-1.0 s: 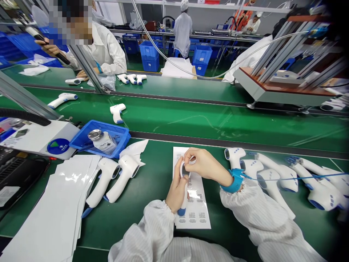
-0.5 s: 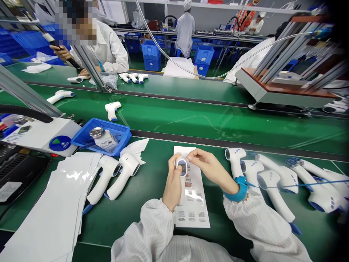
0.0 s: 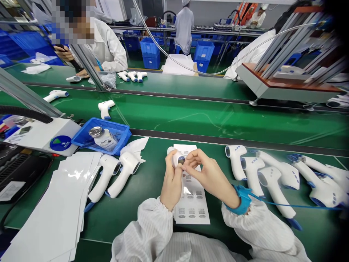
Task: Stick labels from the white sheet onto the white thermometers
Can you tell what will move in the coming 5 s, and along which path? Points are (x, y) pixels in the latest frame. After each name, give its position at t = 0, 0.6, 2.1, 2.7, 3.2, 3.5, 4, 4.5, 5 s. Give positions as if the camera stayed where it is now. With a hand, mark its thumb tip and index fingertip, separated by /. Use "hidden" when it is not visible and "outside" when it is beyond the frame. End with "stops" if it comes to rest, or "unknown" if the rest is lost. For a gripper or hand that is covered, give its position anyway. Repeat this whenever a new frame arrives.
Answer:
white thermometer with blue trim: (178, 162) (178, 172) (173, 171) (172, 175) (172, 176) (172, 177) (174, 177) (175, 177) (176, 183)
left hand: (177, 162)/(177, 151) (185, 171)/(178, 150) (185, 176)/(174, 149) (185, 182)/(176, 149) (185, 183)/(176, 150) (185, 183)/(177, 150) (186, 185)/(177, 150) (186, 178)/(178, 151) (184, 177)/(181, 153)
right hand: (184, 165)/(187, 163) (183, 165)/(186, 153) (181, 167)/(182, 163) (179, 167)/(181, 160) (179, 166)/(180, 159) (178, 166)/(180, 159) (180, 165)/(182, 161) (180, 166)/(183, 162) (182, 161)/(182, 156)

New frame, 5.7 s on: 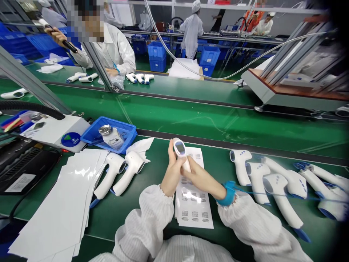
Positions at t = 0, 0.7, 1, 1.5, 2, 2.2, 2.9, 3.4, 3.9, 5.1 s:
white thermometer with blue trim: (181, 154) (191, 114) stops
white thermometer with blue trim: (240, 162) (230, 160) (184, 170) (187, 172) (185, 173) (185, 172) (185, 173) (185, 173) hidden (180, 159)
left hand: (183, 156)/(172, 141) (193, 169)/(187, 156) (191, 163)/(175, 149) (192, 167)/(179, 153) (190, 168)/(179, 153) (189, 168)/(181, 152) (190, 171)/(181, 152) (190, 171)/(182, 152) unknown
right hand: (180, 164)/(179, 156) (226, 173)/(231, 164) (187, 203)/(181, 188) (194, 163)/(191, 164) (195, 175)/(195, 176) (197, 189)/(197, 191) (188, 160)/(187, 161) (188, 160)/(186, 161) (188, 159)/(186, 161) (187, 160)/(189, 163)

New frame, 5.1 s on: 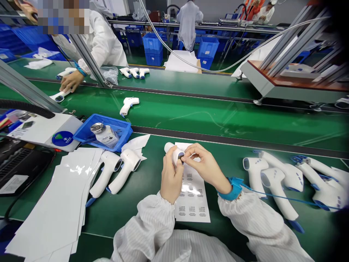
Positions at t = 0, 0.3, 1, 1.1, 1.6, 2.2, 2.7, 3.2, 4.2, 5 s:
white thermometer with blue trim: (176, 156) (173, 154) (178, 164) (178, 165) (180, 168) (175, 159) (176, 165) (179, 160) (171, 109) (171, 109)
white thermometer with blue trim: (255, 171) (255, 171) (255, 171) (255, 171) (255, 171) (255, 171) (255, 171) (255, 171) (219, 167) (183, 171)
left hand: (178, 160)/(175, 147) (177, 160)/(173, 146) (176, 159)/(173, 147) (179, 162)/(176, 148) (186, 175)/(180, 151) (178, 163)/(175, 150) (179, 163)/(172, 150) (178, 161)/(166, 146) (205, 174)/(189, 155) (188, 164)/(177, 149)
right hand: (183, 157)/(185, 159) (185, 158)/(184, 158) (181, 161)/(181, 160) (182, 158)/(183, 158) (180, 155)/(180, 155) (183, 160)/(185, 163) (184, 159)/(188, 153) (180, 167)/(178, 160) (218, 182)/(216, 173) (194, 171)/(189, 172)

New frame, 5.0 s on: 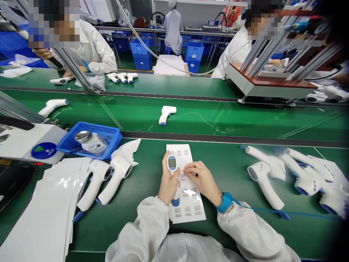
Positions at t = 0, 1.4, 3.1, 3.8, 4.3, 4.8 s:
white thermometer with blue trim: (173, 173) hidden outside outside (180, 173) (181, 173)

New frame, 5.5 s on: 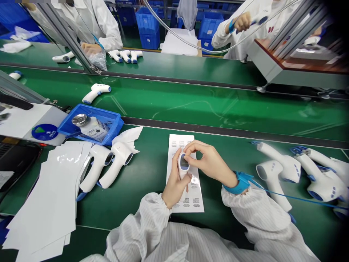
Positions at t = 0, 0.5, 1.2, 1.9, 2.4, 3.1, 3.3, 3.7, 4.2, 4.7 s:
white thermometer with blue trim: (183, 167) (184, 168) (183, 169) (183, 171) (171, 164) (158, 93) stops
white thermometer with blue trim: hidden (259, 105) (259, 105) (259, 105) (259, 105) (220, 105) (199, 120) (170, 176) (177, 169) (177, 169)
right hand: (188, 157)/(187, 159) (187, 157)/(187, 159) (186, 154)/(186, 156) (184, 155)/(181, 155) (173, 170)/(173, 148) (218, 109)/(230, 103) (200, 125)/(203, 115) (197, 179)/(195, 177) (194, 177)/(193, 179) (189, 186)/(190, 190)

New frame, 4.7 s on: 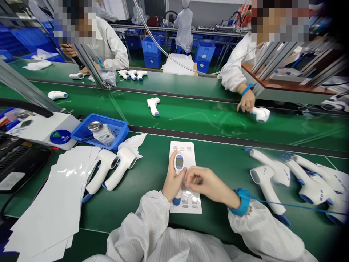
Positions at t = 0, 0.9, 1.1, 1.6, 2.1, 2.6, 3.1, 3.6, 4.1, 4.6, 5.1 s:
white thermometer with blue trim: (178, 172) (178, 171) (179, 171) (178, 170) (178, 171) (177, 170) (174, 156) (175, 166) (171, 155) (171, 156) (176, 169)
left hand: (186, 165)/(177, 149) (185, 170)/(177, 150) (184, 170)/(176, 150) (181, 164)/(174, 152) (179, 166)/(176, 152) (176, 155)/(177, 149) (176, 156)/(174, 148) (175, 156)/(173, 148) (175, 157)/(172, 148) (172, 157)/(170, 148) (182, 182)/(177, 149)
right hand: (189, 186)/(190, 188) (180, 157)/(182, 159) (181, 157)/(182, 159) (180, 158)/(181, 159) (180, 157)/(181, 158) (182, 152)/(181, 154) (181, 160)/(183, 160) (183, 154)/(185, 150) (179, 155)/(182, 161) (178, 162)/(181, 154) (174, 157)/(175, 155)

